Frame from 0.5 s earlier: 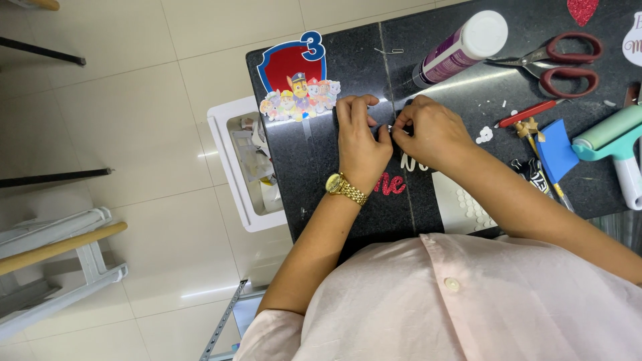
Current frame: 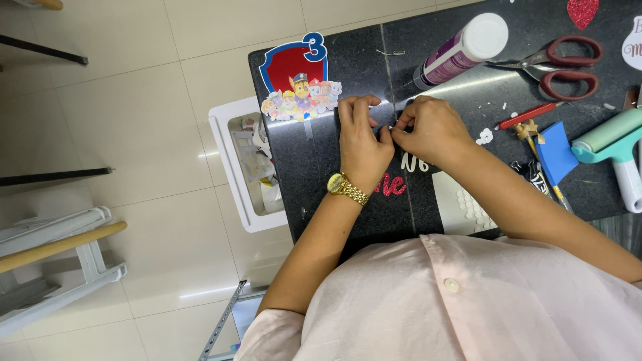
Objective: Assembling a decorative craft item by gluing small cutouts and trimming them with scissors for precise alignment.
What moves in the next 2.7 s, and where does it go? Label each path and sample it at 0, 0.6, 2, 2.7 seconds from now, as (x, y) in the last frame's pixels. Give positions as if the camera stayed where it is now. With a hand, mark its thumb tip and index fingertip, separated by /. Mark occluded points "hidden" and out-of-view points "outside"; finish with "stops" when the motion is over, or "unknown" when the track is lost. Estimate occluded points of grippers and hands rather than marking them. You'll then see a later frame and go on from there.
tiny white adhesive piece: (390, 128) (397, 121) (414, 158) (414, 159)
left hand: (382, 131)/(377, 104) (381, 130)/(376, 103) (394, 172)/(389, 154) (406, 178)/(401, 157)
right hand: (396, 131)/(403, 130) (406, 127)/(409, 122) (422, 161)/(420, 157) (419, 156)/(421, 155)

